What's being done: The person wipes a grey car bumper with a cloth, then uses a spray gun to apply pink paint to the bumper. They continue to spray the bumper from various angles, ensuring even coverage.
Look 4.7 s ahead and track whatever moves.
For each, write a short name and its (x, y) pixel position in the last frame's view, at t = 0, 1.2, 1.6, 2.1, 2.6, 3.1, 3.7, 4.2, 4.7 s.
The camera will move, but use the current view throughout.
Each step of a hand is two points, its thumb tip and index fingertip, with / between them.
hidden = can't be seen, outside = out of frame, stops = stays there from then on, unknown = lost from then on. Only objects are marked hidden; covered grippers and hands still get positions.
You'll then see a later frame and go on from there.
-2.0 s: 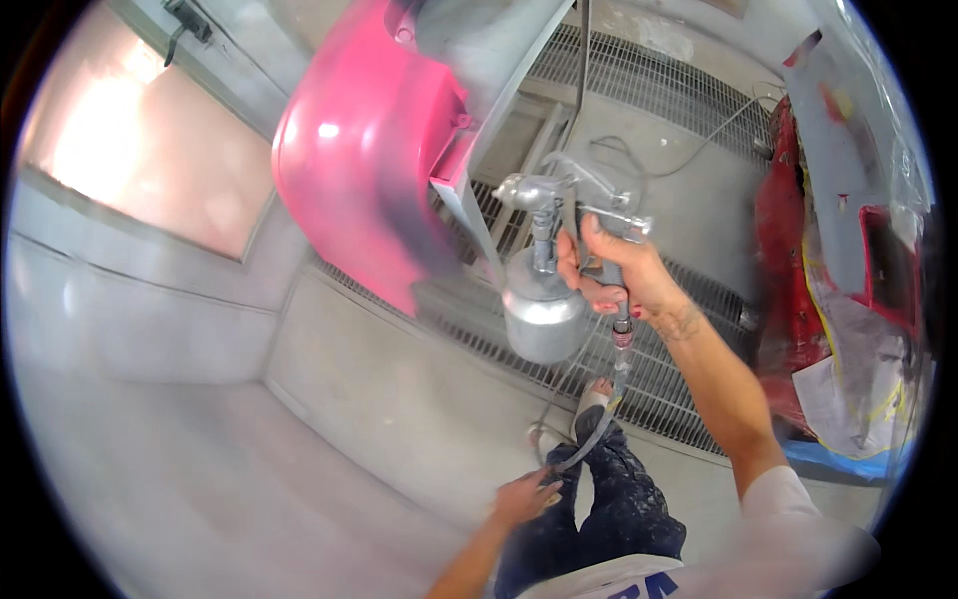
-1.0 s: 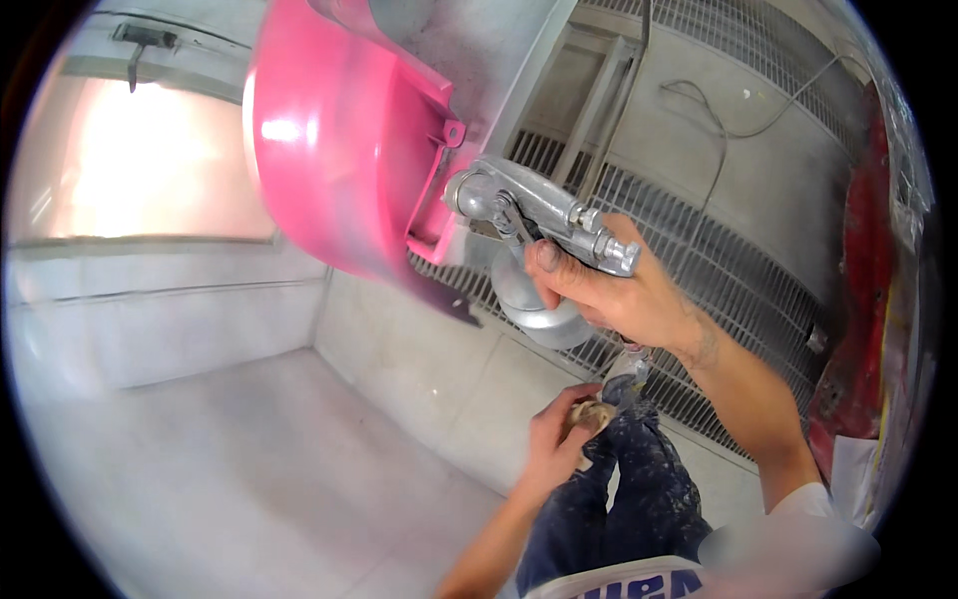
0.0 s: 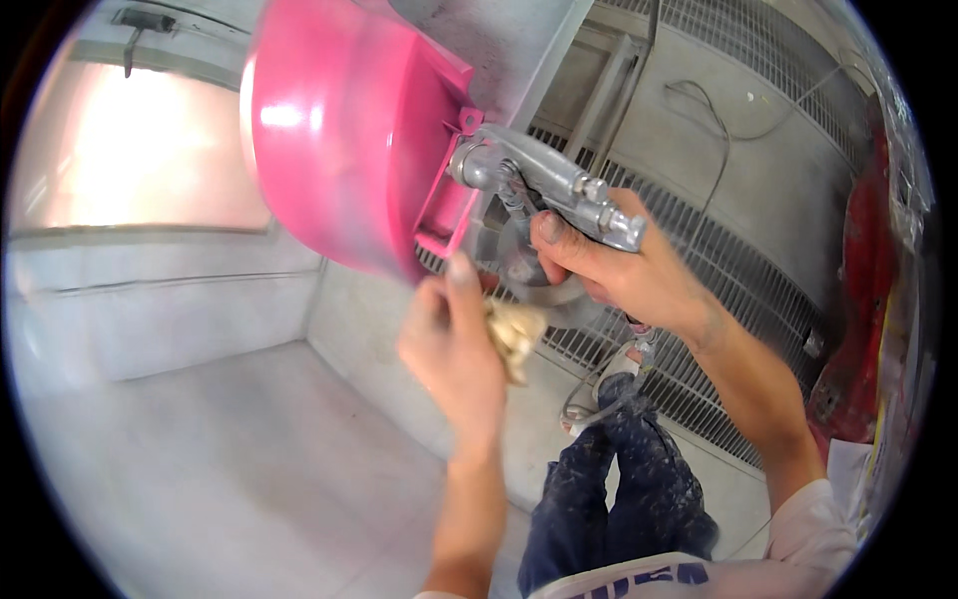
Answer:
silver spray gun: (524, 202) (626, 247) (624, 255) (629, 265) (628, 275) (640, 286) (605, 395) (738, 379) (744, 350)
pale yellow cloth: (513, 332) (514, 202) (512, 200) (511, 198) (512, 197) (510, 202) (502, 596) hidden hidden
grey air hose: (617, 401) (634, 482) (629, 494) (630, 499) (630, 504) (634, 515) (655, 544) outside (637, 560)
left hand: (457, 264)/(472, 282) (425, 171)/(477, 181) (427, 177)/(470, 176) (424, 177)/(474, 178) (431, 172)/(476, 176) (429, 179)/(470, 180) (548, 524)/(547, 522) (542, 574)/(545, 568) outside/(535, 591)
right hand: (527, 223)/(558, 267) (649, 275)/(652, 310) (653, 289)/(647, 312) (656, 298)/(647, 309) (656, 316)/(644, 317) (669, 325)/(661, 335) (611, 434)/(608, 391) (792, 347)/(758, 394) (683, 401)/(719, 385)

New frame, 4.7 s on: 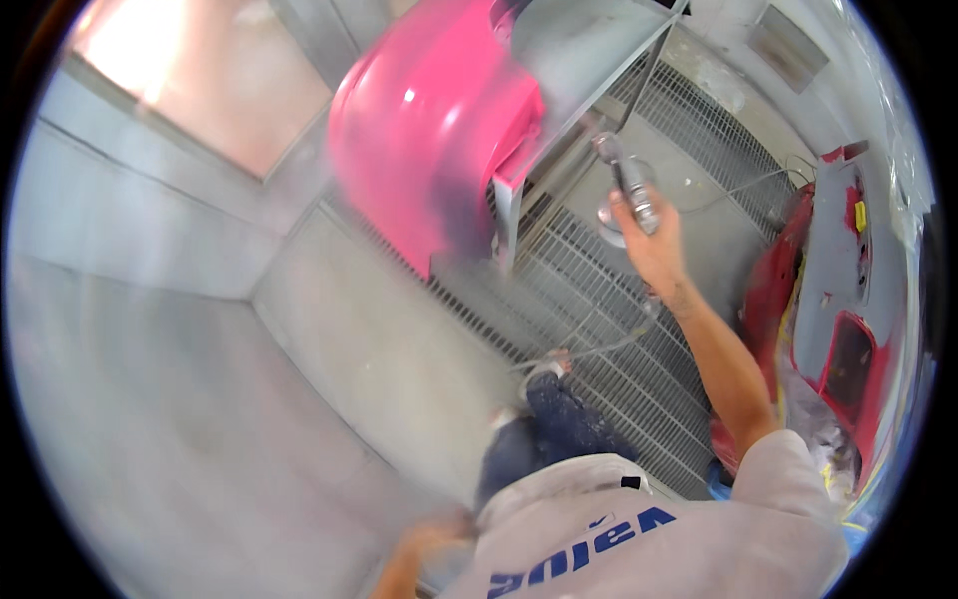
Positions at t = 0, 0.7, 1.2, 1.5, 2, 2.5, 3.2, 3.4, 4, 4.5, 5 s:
silver spray gun: (629, 187) (551, 308) (479, 280) (530, 242) (444, 256) (467, 321) (533, 319) (572, 320) (504, 300) (490, 318) (500, 334)
pale yellow cloth: hidden (492, 498) (553, 452) (499, 457) (426, 476) (405, 410) (430, 379) (432, 381) (459, 392) (453, 393) (445, 443)
grey air hose: (602, 349) (602, 412) (556, 435) (533, 423) (446, 423) (472, 422) (511, 377) (513, 369) (503, 362) (498, 366) (534, 427)
left hand: (468, 541)/(474, 534) (507, 476)/(502, 460) (580, 441)/(574, 429) (519, 434)/(509, 429) (435, 453)/(426, 453) (455, 430)/(447, 420) (474, 390)/(463, 384) (475, 385)/(463, 382) (474, 378)/(467, 375) (468, 380)/(463, 375) (492, 437)/(488, 429)
right hand: (609, 196)/(624, 217) (547, 321)/(558, 314) (460, 276)/(487, 295) (515, 236)/(527, 265) (440, 234)/(438, 257) (454, 336)/(468, 335) (525, 328)/(531, 321) (560, 329)/(569, 316) (509, 314)/(512, 308) (499, 332)/(496, 323) (497, 352)/(511, 343)

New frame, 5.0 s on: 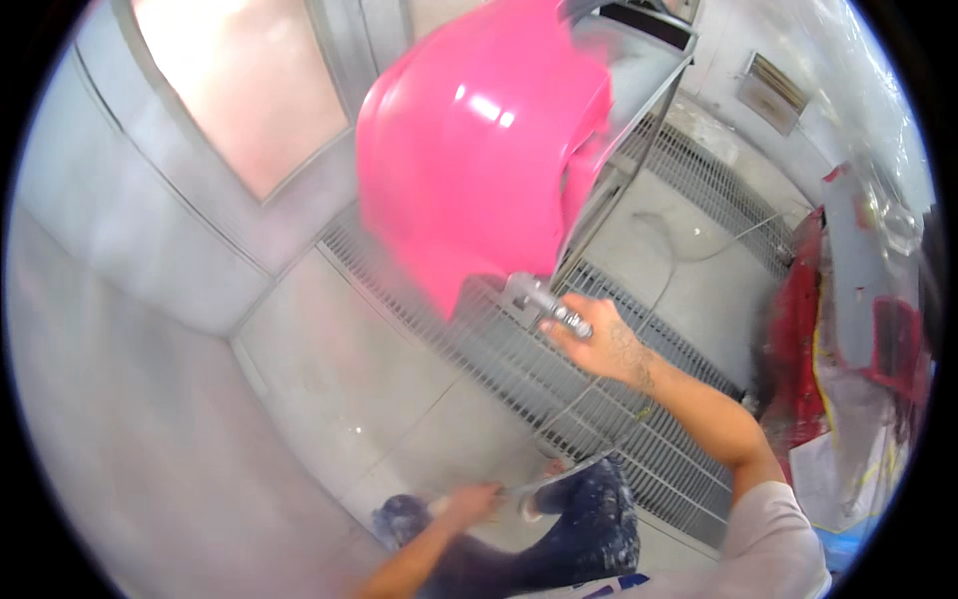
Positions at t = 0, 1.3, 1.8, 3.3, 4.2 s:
silver spray gun: (545, 307) (646, 26) (638, 51) (664, 24) outside
pale yellow cloth: (443, 506) (577, 275) hidden hidden hidden
grey air hose: (576, 467) (734, 140) (733, 143) (724, 113) (728, 98)
left hand: (508, 499)/(500, 490) (654, 250)/(630, 257) (674, 239)/(665, 265) (688, 198)/(680, 214) (679, 221)/(665, 240)
right hand: (543, 328)/(559, 323) (655, 26)/(658, 39) (643, 38)/(645, 68) (665, 17)/(665, 32) outside

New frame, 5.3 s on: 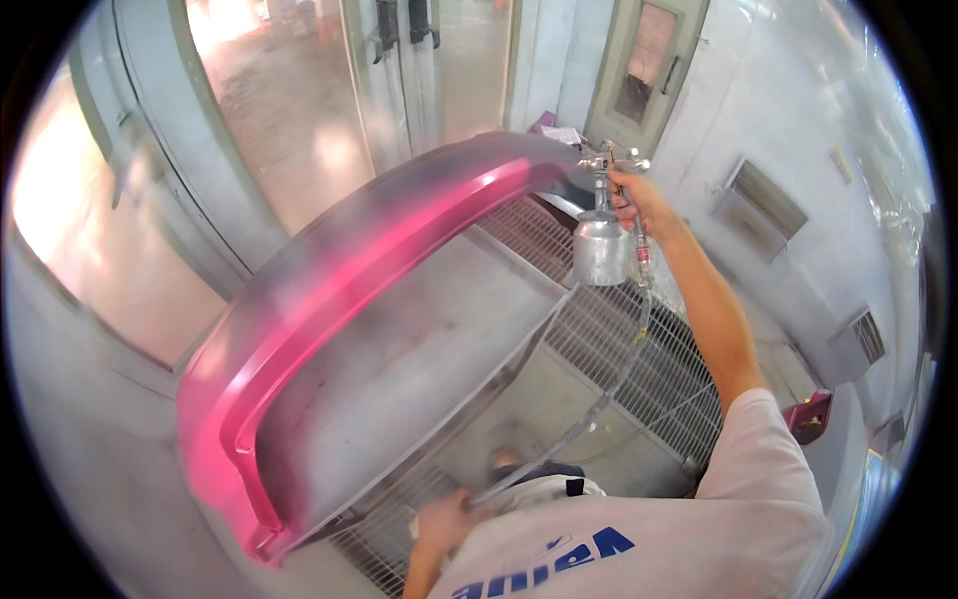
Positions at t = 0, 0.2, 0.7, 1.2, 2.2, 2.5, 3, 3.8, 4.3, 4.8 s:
silver spray gun: (603, 207) (610, 216) (468, 366) (559, 264) (613, 231) (650, 257) (633, 264) (645, 270) (656, 274) (593, 209)
pale yellow cloth: (418, 527) hidden hidden hidden hidden hidden hidden (475, 468) (452, 492) (459, 507)
grey air hose: (596, 412) (575, 394) (528, 510) (533, 455) (567, 388) (598, 401) (631, 403) (620, 386) (616, 377) (651, 392)
left hand: (491, 507)/(470, 501) (457, 499)/(439, 499) (389, 529)/(380, 535) (397, 511)/(395, 523) (426, 470)/(426, 489) (448, 472)/(440, 485) (500, 462)/(482, 463) (541, 446)/(514, 448) (516, 460)/(494, 461) (517, 472)/(502, 462)
right hand: (609, 168)/(619, 190) (611, 183)/(613, 205) (473, 371)/(482, 381) (569, 237)/(576, 265) (619, 197)/(623, 217) (650, 233)/(650, 253) (629, 275)/(636, 281) (656, 250)/(655, 267) (662, 243)/(660, 258) (611, 193)/(615, 218)

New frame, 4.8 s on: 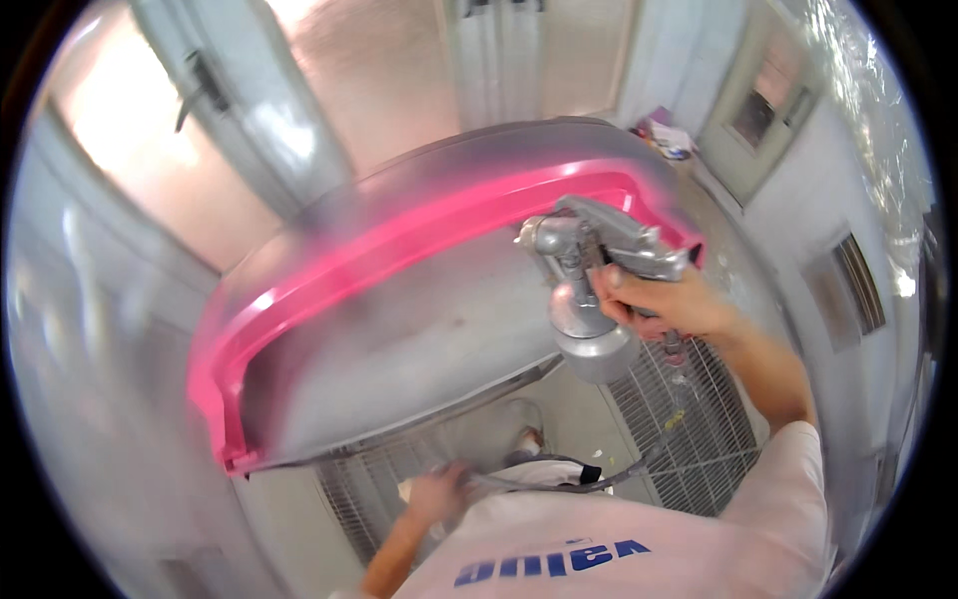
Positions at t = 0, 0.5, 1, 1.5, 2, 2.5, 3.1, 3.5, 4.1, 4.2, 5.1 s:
silver spray gun: (584, 277) (461, 212) (169, 302) (550, 165) (443, 171) (147, 268) (483, 102) (643, 100) (188, 79) (142, 136) (665, 139)
pale yellow cloth: (407, 490) (373, 518) (305, 523) (328, 471) (323, 477) (298, 501) (357, 442) (330, 443) (287, 442) (285, 453) (400, 402)
grey air hose: (602, 484) (540, 506) (355, 538) (463, 518) (445, 541) (311, 507) (481, 415) (572, 337) (373, 458) (360, 458) (619, 354)
left hand: (473, 483)/(465, 468) (427, 504)/(420, 493) (347, 515)/(342, 503) (389, 510)/(384, 494) (380, 505)/(376, 490) (347, 519)/(339, 503) (414, 479)/(410, 462) (438, 420)/(434, 406) (355, 461)/(345, 438) (350, 468)/(340, 448) (470, 424)/(459, 410)
right hand: (609, 264)/(615, 292) (449, 157)/(495, 207) (155, 276)/(182, 302) (540, 79)/(576, 122) (414, 107)/(456, 140) (123, 241)/(140, 248) (446, 54)/(480, 65) (611, 47)/(629, 68) (159, 85)/(195, 86) (124, 135)/(154, 135) (660, 82)/(677, 107)

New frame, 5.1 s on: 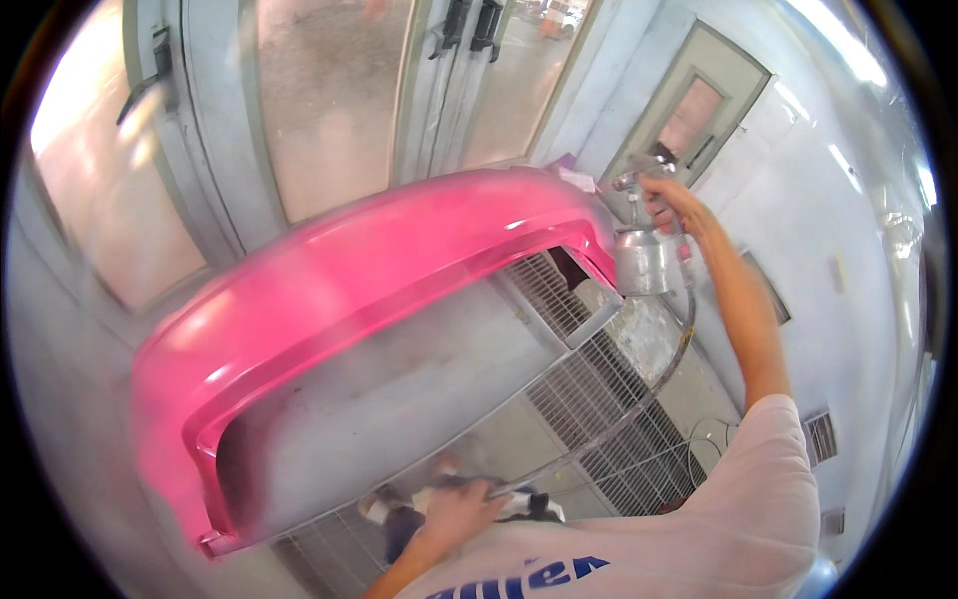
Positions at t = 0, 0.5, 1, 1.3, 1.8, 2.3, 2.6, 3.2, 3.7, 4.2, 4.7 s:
silver spray gun: (639, 225) (618, 277) (299, 522) (360, 593) (621, 371) (709, 292) (699, 244) (666, 151) (653, 174) (645, 163) (655, 183)
pale yellow cloth: (424, 499) (359, 576) outside outside (376, 596) (492, 525) (552, 468) (668, 416) hidden hidden hidden
grey air hose: (636, 412) (580, 502) (436, 592) (472, 597) (572, 514) (675, 416) (692, 348) (672, 238) (658, 233) stops
left hand: (504, 499)/(486, 489) (430, 559)/(409, 555) outside outside (424, 576)/(406, 571) (544, 495)/(525, 490) (586, 436)/(573, 438) (654, 372)/(645, 387) (681, 331)/(677, 341) (685, 325)/(679, 337) (677, 328)/(667, 335)
right hand: (640, 174)/(652, 198) (619, 239)/(623, 267) (332, 541)/(321, 525) outside/(372, 592) (630, 364)/(618, 377) (709, 291)/(706, 308) (707, 248)/(701, 258) (666, 141)/(661, 151) (655, 170)/(649, 177) (642, 151)/(642, 160) (655, 178)/(654, 181)

